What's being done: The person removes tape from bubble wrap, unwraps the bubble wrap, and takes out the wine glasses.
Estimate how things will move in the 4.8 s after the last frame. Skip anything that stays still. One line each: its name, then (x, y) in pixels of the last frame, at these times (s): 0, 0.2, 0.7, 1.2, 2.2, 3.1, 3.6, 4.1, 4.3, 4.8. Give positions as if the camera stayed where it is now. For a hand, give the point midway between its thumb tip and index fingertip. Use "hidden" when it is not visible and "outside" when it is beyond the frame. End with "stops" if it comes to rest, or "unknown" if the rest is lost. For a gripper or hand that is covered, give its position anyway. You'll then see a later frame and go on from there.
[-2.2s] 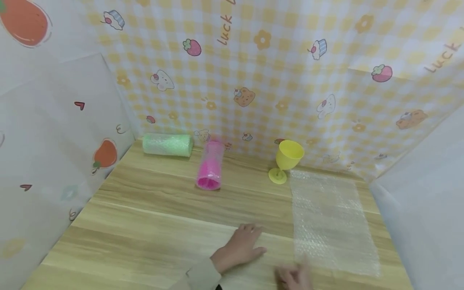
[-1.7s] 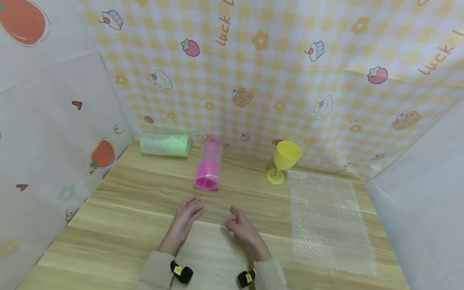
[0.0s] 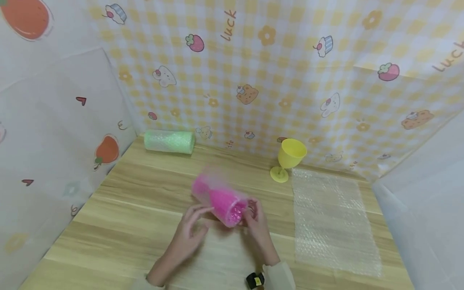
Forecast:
pink plastic wine glass: (220, 201) (222, 219) (227, 240) (227, 232) (231, 243) (238, 246) (242, 247) (238, 246) (235, 246) (231, 244)
clear bubble wrap sheet: (219, 198) (219, 218) (225, 242) (225, 235) (230, 247) (238, 249) (242, 251) (238, 249) (235, 249) (232, 248)
left hand: (207, 218) (202, 216) (219, 233) (217, 228) (230, 227) (246, 231) (251, 233) (245, 231) (238, 230) (233, 227)
right hand: (241, 206) (245, 213) (244, 210) (244, 224) (240, 232) (246, 239) (253, 241) (254, 240) (254, 239) (259, 239)

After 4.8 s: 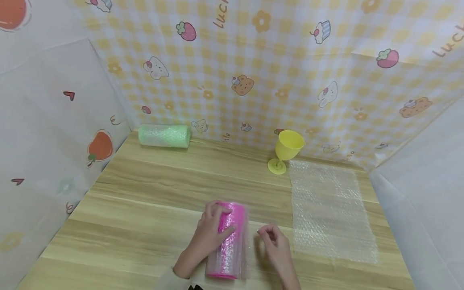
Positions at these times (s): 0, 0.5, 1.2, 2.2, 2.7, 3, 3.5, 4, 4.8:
left hand: (230, 221) (240, 223) (245, 224) (236, 223) (238, 223) (237, 223) (231, 222) (222, 220) (223, 221)
right hand: (257, 232) (261, 214) (251, 211) (257, 214) (245, 204) (252, 198) (257, 197) (245, 206) (239, 202)

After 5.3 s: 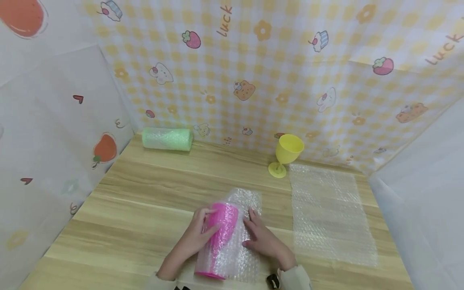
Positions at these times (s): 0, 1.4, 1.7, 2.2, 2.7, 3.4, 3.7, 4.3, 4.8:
pink plastic wine glass: (219, 237) (214, 233) (204, 233) (183, 233) (202, 231) (202, 231) (202, 231) (202, 231) (207, 228)
clear bubble wrap sheet: (231, 238) (224, 237) (217, 238) (206, 238) (209, 236) (211, 229) stops
left hand: (215, 219) (202, 217) (179, 210) (162, 215) (170, 211) (183, 210) stops

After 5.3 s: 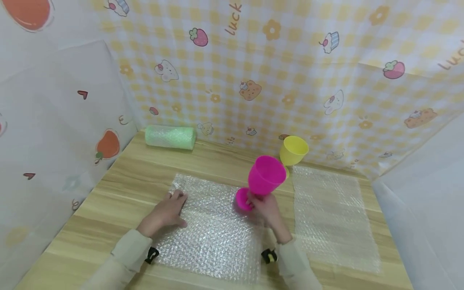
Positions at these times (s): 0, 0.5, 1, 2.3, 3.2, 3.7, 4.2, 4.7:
pink plastic wine glass: (260, 182) (267, 163) (266, 160) (264, 149) stops
clear bubble wrap sheet: (211, 227) (211, 227) (211, 227) (210, 231) (258, 241) (305, 234) (343, 230) (342, 217)
left hand: (184, 211) (184, 209) (184, 206) (183, 207) (223, 280) (257, 266) (298, 243) (304, 232)
right hand: (245, 197) (258, 174) (256, 172) (251, 205) (310, 261) unknown

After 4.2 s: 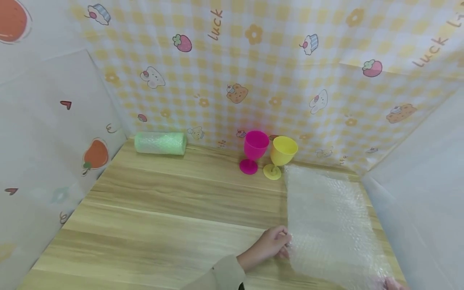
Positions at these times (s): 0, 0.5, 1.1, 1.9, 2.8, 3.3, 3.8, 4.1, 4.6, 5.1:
clear bubble wrap sheet: (332, 226) (331, 214) (322, 211) stops
left hand: (290, 242) (296, 231) (287, 236) (291, 235) (289, 237) (284, 229) (234, 200) (183, 175) (131, 155) (129, 148)

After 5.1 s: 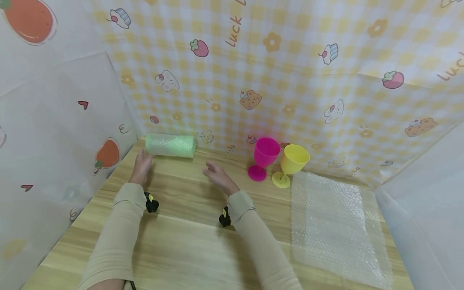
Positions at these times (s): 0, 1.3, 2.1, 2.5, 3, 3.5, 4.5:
green glass in bubble wrap: (171, 146) (207, 204) (227, 242) stops
left hand: (140, 149) (180, 202) (219, 218) (236, 218) stops
right hand: (202, 165) (231, 193) (240, 211) (238, 218) stops

